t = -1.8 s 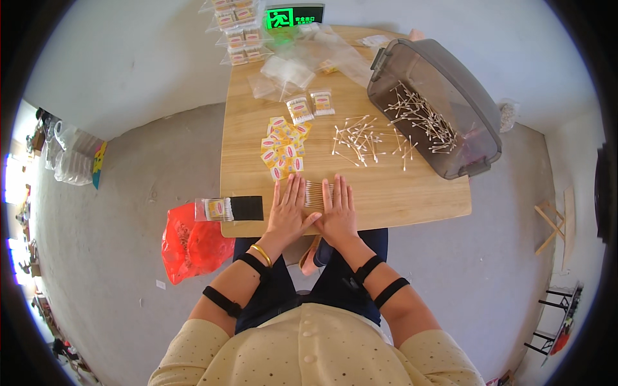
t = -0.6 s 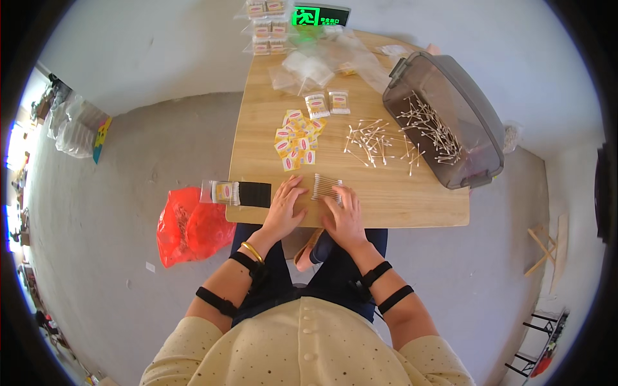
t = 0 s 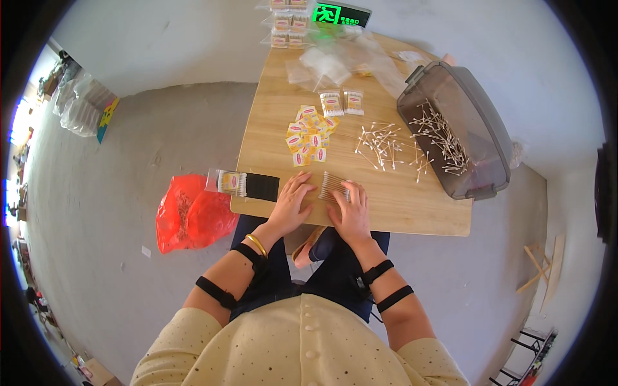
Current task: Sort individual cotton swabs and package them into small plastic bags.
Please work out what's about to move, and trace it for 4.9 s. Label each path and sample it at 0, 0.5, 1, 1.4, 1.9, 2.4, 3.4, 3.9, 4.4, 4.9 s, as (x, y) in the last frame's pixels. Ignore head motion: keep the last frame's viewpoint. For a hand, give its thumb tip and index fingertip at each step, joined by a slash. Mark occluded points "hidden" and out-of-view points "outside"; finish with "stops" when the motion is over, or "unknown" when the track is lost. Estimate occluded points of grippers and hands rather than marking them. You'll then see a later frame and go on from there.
left hand: (310, 206)/(313, 188) (311, 206)/(314, 188) (310, 206)/(314, 188) (311, 206)/(315, 189) (311, 206)/(315, 189) (330, 209)/(326, 174) (328, 207)/(322, 173) (329, 208)/(319, 172) (308, 214)/(312, 193) (307, 216)/(312, 191)
right hand: (331, 208)/(334, 193) (332, 202)/(335, 189) (335, 195)/(337, 184) (337, 191)/(338, 181) (346, 180)/(343, 171) (328, 211)/(349, 181) (323, 211)/(347, 181) (321, 207)/(340, 179) (320, 202)/(340, 177) (319, 201)/(339, 176)

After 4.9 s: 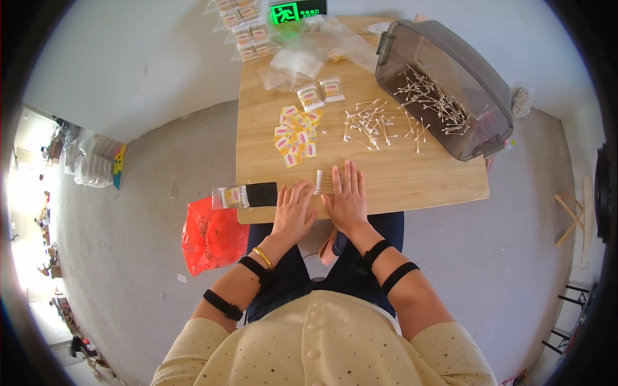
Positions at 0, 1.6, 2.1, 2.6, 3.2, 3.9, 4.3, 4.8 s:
row of wooden cotton swabs: (328, 181) (328, 182) (327, 183) (286, 191) (269, 193) (263, 194) (255, 195) (248, 197)
left hand: (314, 212)/(313, 187) (322, 200)/(316, 178) (310, 193)/(297, 171) (227, 187)/(220, 184) (237, 182)/(248, 189) (232, 183)/(243, 195) (227, 180)/(234, 191) (231, 184)/(233, 194)
right hand: (323, 196)/(337, 166) (324, 198)/(337, 166) (325, 195)/(337, 167) (287, 203)/(290, 175) (272, 205)/(271, 177) (266, 207)/(265, 178) (253, 210)/(261, 177) (251, 219)/(259, 182)

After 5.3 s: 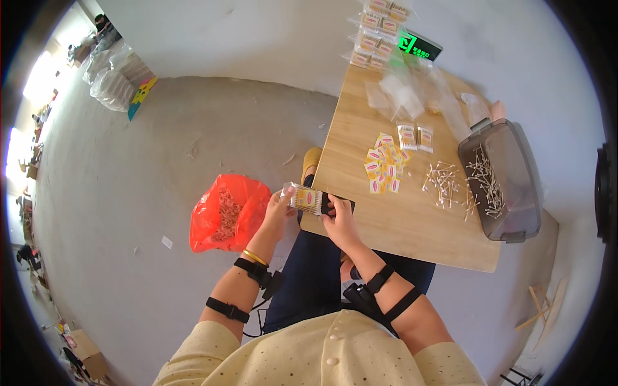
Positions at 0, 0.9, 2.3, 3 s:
small clear swab bag with yellow label: (304, 199) (292, 195) (364, 289) (454, 356)
left hand: (289, 185)/(295, 191) (299, 190)/(298, 190) (346, 237)/(339, 206) (410, 294)/(416, 276)
right hand: (321, 217)/(330, 192) (314, 214)/(309, 201) (373, 232)/(380, 229) (422, 283)/(428, 273)

